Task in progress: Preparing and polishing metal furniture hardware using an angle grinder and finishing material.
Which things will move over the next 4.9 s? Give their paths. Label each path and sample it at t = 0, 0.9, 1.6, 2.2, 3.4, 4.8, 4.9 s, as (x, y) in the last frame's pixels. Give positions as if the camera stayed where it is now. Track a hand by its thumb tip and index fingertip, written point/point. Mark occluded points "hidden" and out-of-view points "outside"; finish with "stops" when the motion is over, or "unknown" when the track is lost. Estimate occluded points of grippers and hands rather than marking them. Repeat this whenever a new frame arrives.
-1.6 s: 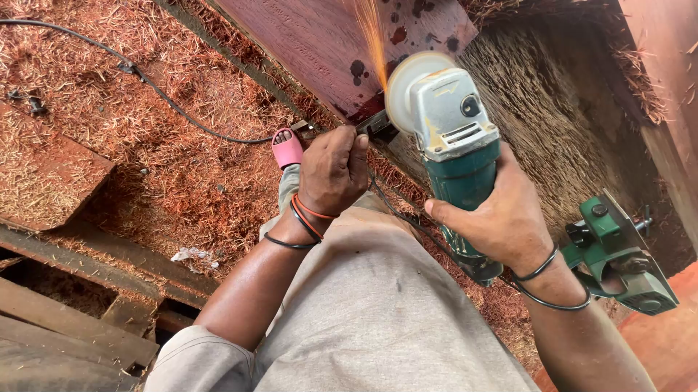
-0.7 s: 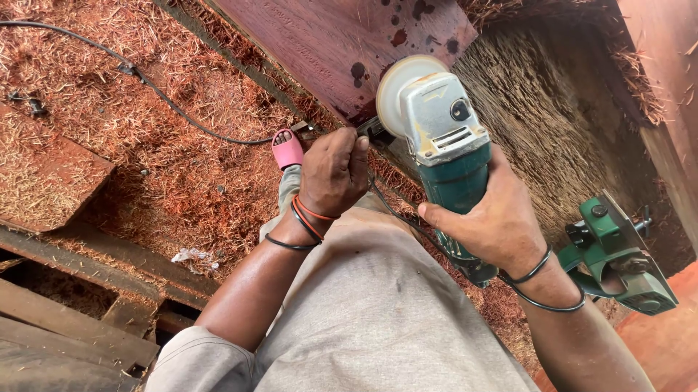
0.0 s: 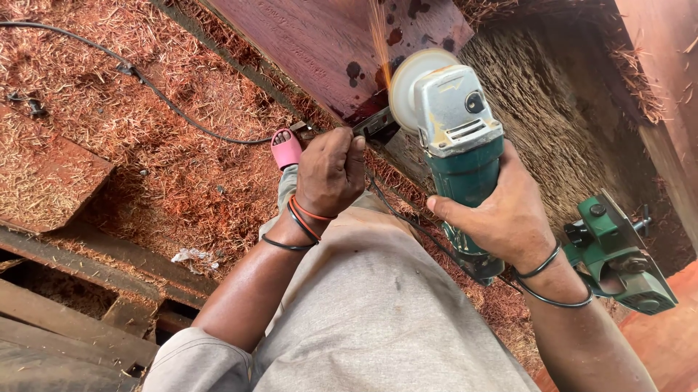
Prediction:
green angle grinder: (462, 166) (477, 159) (552, 180) (555, 190) (550, 189) (483, 159) (480, 150)
slotted metal blade plate: (374, 124) (381, 121) outside hidden hidden (369, 107) (369, 106)
left hand: (362, 139)/(351, 150) (364, 139)/(351, 153) outside outside outside (348, 125)/(347, 126) (349, 127)/(350, 127)
right hand: (433, 202)/(468, 153) (446, 195)/(477, 145) (511, 202)/(537, 164) (517, 208)/(542, 183) (519, 206)/(538, 180) (450, 192)/(481, 142) (446, 186)/(479, 135)

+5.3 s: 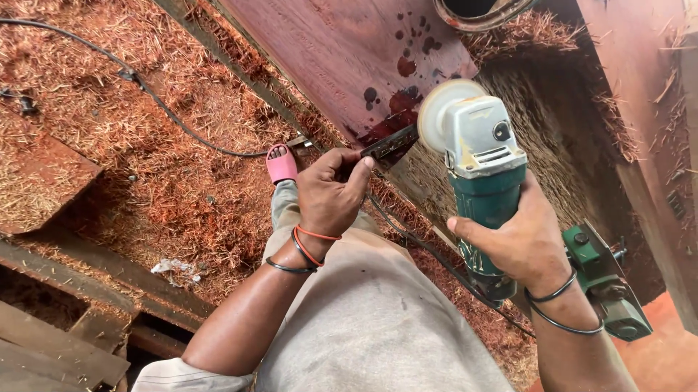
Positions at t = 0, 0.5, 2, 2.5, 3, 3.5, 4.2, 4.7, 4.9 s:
green angle grinder: (485, 192) (482, 189) (451, 201) (463, 196) (471, 193) (480, 190) (484, 186) (464, 194) (455, 197)
slotted metal blade plate: (389, 144) (389, 145) (374, 152) (383, 150) (387, 147) (390, 145) (389, 144) (384, 149) (379, 151)
right hand: (452, 224)/(487, 175) (451, 222)/(486, 173) (423, 235)/(456, 181) (433, 229)/(468, 179) (441, 228)/(473, 176) (448, 223)/(479, 170) (453, 218)/(485, 177) (433, 227)/(462, 177) (425, 230)/(454, 180)

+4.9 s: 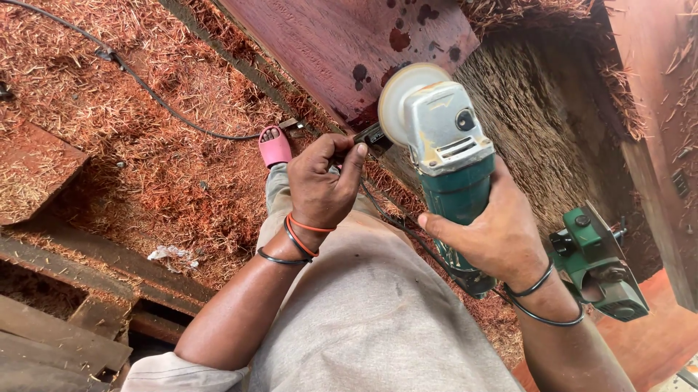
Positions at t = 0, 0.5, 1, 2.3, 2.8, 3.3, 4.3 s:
green angle grinder: (454, 183) (446, 184) (461, 179) (495, 172) (469, 178) (449, 185) (525, 178)
slotted metal blade plate: (373, 135) (368, 137) (376, 135) (386, 128) (380, 132) (368, 138) (395, 139)
left hand: (364, 146)/(354, 146) (364, 146)/(355, 147) (362, 147)/(353, 146) (361, 148)/(351, 149) (361, 148)/(353, 149) (361, 147)/(352, 148) (371, 164)/(367, 157)
right hand: (423, 219)/(454, 164) (416, 222)/(454, 165) (427, 215)/(464, 161) (458, 206)/(494, 157) (436, 214)/(468, 159) (421, 224)/(456, 168) (486, 207)/(516, 162)

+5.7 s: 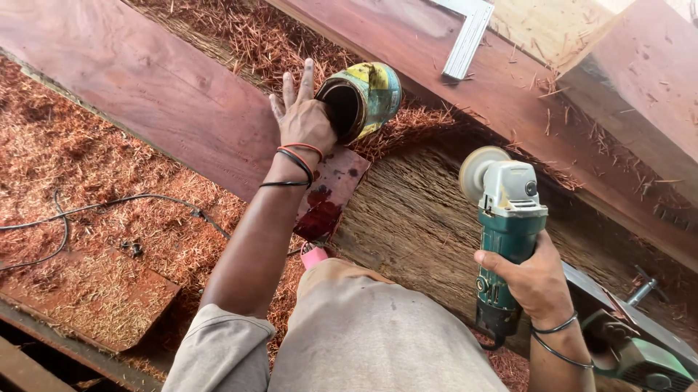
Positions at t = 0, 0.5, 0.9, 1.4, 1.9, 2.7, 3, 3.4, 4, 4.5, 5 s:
green angle grinder: (509, 236) (503, 235) (501, 235) (500, 239) (506, 243) (503, 242) (492, 240) (471, 238) (453, 251) (449, 252) (447, 253)
slotted metal blade plate: hidden hidden hidden hidden hidden (316, 106) (255, 189) (295, 257) (289, 268) stops
left hand: (327, 119)/(325, 127) (328, 115)/(327, 118) (328, 117)/(328, 117) (326, 115)/(326, 112) (330, 116)/(324, 113) (297, 109)/(296, 110) (234, 188)/(239, 183) (282, 254)/(279, 236) (284, 271)/(277, 261) (283, 268)/(273, 257) (281, 264)/(275, 249)
right hand: (479, 255)/(501, 227) (475, 256)/(496, 228) (471, 256)/(496, 226) (470, 260)/(493, 230) (476, 264)/(498, 231) (474, 263)/(492, 235) (465, 262)/(487, 229) (446, 264)/(466, 230) (428, 278)/(450, 240) (425, 280)/(447, 243) (421, 281)/(444, 243)

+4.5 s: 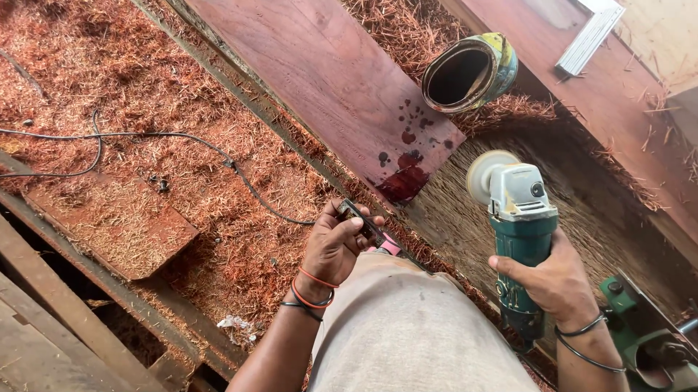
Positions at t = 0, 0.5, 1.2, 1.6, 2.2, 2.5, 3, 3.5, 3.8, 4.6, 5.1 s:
green angle grinder: (522, 240) (520, 239) (522, 240) (526, 241) (538, 251) (522, 255) (485, 244) (471, 235) (471, 233) (465, 230) (450, 237)
slotted metal blade plate: (362, 222) (362, 219) (365, 216) (364, 191) (384, 205) (374, 216) (382, 197) (386, 196) (391, 197) (388, 194) (382, 195)
left hand: (358, 221)/(349, 209) (356, 217)/(351, 202) (358, 213)/(358, 197) (356, 190)/(355, 180) (381, 219)/(381, 211) (368, 220)/(365, 226) (370, 207)/(369, 215) (372, 204)/(366, 219) (375, 202)/(366, 217) (375, 196)/(371, 207) (373, 195)/(371, 205)
right hand: (494, 261)/(517, 231) (491, 262)/(513, 231) (492, 263)/(513, 233) (496, 263)/(518, 235) (507, 273)/(524, 242) (496, 278)/(514, 243) (460, 274)/(483, 230) (446, 265)/(469, 225) (446, 264)/(471, 227) (439, 260)/(466, 217) (426, 266)/(457, 221)

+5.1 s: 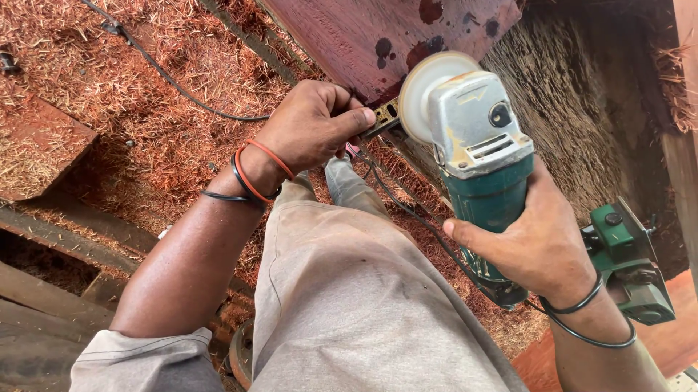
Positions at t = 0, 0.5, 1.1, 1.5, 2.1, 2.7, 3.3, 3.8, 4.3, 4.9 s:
green angle grinder: (485, 185) (479, 184) (492, 179) (498, 177) (519, 170) (493, 176) (468, 187) (477, 181) (492, 173) (516, 165)
right hand: (450, 226)/(493, 161) (445, 228)/(483, 163) (455, 222)/(497, 160) (461, 221)/(500, 157) (477, 212)/(514, 156) (456, 220)/(493, 160) (436, 230)/(475, 165) (440, 224)/(481, 160) (455, 217)/(492, 158) (475, 205)/(517, 150)

